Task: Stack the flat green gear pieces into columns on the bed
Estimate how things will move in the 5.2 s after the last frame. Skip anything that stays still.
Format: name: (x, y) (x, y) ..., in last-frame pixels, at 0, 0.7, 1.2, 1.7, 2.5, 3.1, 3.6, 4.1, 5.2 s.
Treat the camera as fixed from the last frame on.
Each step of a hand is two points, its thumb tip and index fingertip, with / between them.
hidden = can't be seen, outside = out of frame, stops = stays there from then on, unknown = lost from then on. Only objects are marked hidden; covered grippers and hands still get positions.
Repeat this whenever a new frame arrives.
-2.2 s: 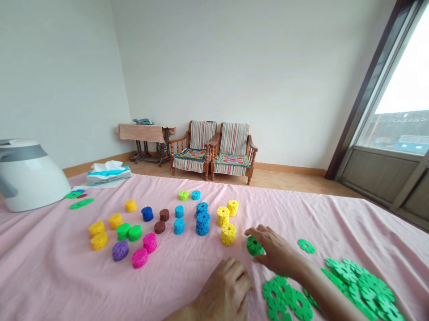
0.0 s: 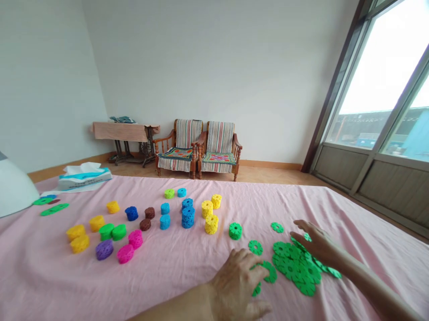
pile of green gear pieces: (300, 262) (310, 257) (321, 254) (291, 247) (274, 244) (274, 244) (272, 249) (266, 251) (254, 261)
left hand: (274, 319)/(274, 281) (325, 315)/(316, 274) (337, 297)/(322, 259) (284, 261)/(289, 256) (313, 296)/(318, 280) (324, 309)/(333, 298) outside/(333, 318) outside/(291, 320) (246, 317)/outside
right hand: (293, 234)/(293, 225) (324, 238)/(315, 234) unknown

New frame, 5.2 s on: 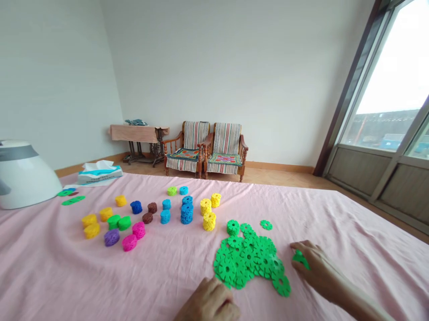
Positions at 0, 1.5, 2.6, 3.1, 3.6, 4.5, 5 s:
flat green gear piece: (300, 258) (228, 224) (231, 213) (231, 213) hidden hidden hidden
flat green gear piece: hidden hidden (240, 233) (240, 232) (233, 211) stops
left hand: (233, 312)/(230, 318) (211, 261)/(220, 262) (208, 260)/(218, 261) (209, 258)/(219, 260) (209, 256)/(219, 258) stops
right hand: (296, 260)/(288, 251) (234, 233)/(224, 214) (245, 231)/(237, 225) (245, 237)/(238, 232) (236, 211)/(236, 204) (237, 248)/(230, 238) (235, 237)/(232, 237)

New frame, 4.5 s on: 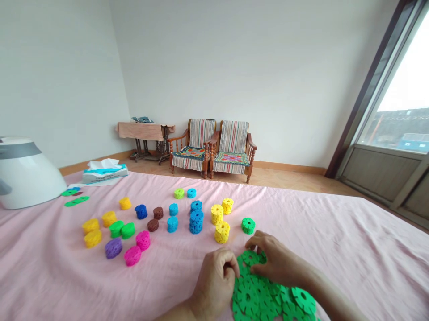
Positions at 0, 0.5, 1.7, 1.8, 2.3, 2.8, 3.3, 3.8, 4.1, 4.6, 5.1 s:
flat green gear piece: (259, 256) (260, 253) (267, 239) (261, 231) (248, 222) (248, 222) (246, 222) (247, 221) (247, 221) (247, 221) hidden
flat green gear piece: hidden hidden hidden hidden hidden hidden hidden hidden hidden (274, 237) (250, 218)
right hand: (258, 269)/(248, 254) (254, 254)/(252, 254) (270, 234)/(271, 236) (264, 225)/(266, 229) (254, 216)/(255, 221) (255, 236)/(239, 219) (251, 234)/(242, 225) (279, 265)/(269, 252) (287, 277)/(275, 261) (274, 235)/(275, 239) (252, 214)/(256, 217)

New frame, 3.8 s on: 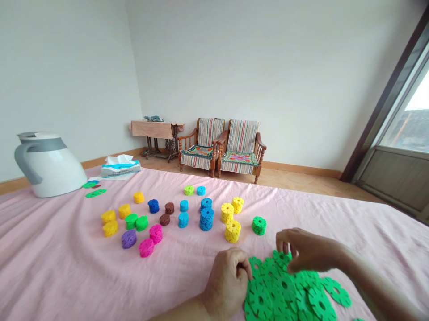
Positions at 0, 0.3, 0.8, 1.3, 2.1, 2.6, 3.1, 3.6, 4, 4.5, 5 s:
flat green gear piece: hidden hidden (288, 240) (261, 218) (259, 220) (259, 220) hidden hidden hidden hidden hidden
flat green gear piece: hidden hidden hidden (284, 245) (284, 245) (285, 243) (266, 219) (259, 219) (259, 219) (259, 219) hidden
flat green gear piece: hidden hidden (276, 240) (276, 240) (276, 240) (276, 240) (276, 240) (276, 240) (274, 237) (279, 240) (263, 217)
right hand: (294, 269)/(282, 254) (303, 283)/(290, 265) (287, 237)/(288, 242) (265, 214)/(268, 218) (279, 239)/(277, 232) (289, 247)/(286, 241) (269, 215)/(273, 219) (267, 214)/(269, 218) (277, 242)/(277, 237) (283, 236)/(287, 240) (268, 217)/(272, 221)

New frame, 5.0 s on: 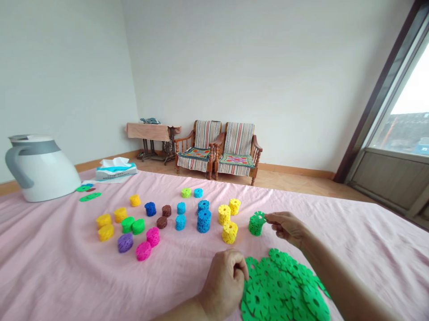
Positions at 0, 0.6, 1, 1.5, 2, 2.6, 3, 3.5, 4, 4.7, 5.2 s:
flat green gear piece: hidden (275, 254) (275, 254) (278, 252) (260, 216) (256, 218) (256, 219) (256, 219) (256, 219) (256, 219) hidden
flat green gear piece: hidden hidden hidden hidden hidden hidden hidden hidden (269, 269) (268, 271) (259, 216)
right hand: (264, 218)/(268, 221) (264, 218)/(267, 221) (280, 251)/(279, 246) (283, 255)/(284, 252) (264, 214)/(268, 218) (263, 216)/(269, 222) (261, 216)/(268, 223) (272, 229)/(276, 234) (276, 273)/(267, 260) (272, 279)/(268, 266) (263, 214)/(268, 217)

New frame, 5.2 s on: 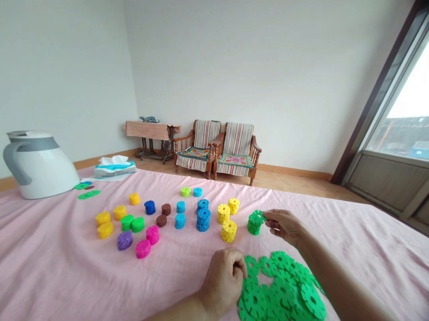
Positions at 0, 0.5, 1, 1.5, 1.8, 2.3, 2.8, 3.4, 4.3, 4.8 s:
flat green gear piece: hidden hidden hidden hidden (266, 264) (271, 264) (260, 242) (251, 247) stops
flat green gear piece: hidden hidden hidden hidden hidden hidden hidden (255, 273) (256, 273) (258, 255)
left hand: (233, 275)/(248, 282) (232, 276)/(248, 282) (233, 276)/(247, 282) (233, 275)/(248, 282) (232, 275)/(246, 281) (242, 270)/(255, 257) (251, 285)/(263, 276) (232, 270)/(247, 272) (234, 271)/(247, 274) (233, 267)/(245, 271)
right hand: (262, 213)/(266, 216) (259, 213)/(265, 218) (255, 213)/(260, 214) (251, 225)/(252, 211) (255, 215)/(260, 205) (273, 275)/(266, 260) (264, 240)/(266, 240) (262, 270)/(256, 262) (264, 287)/(254, 273) (263, 254)/(267, 254)

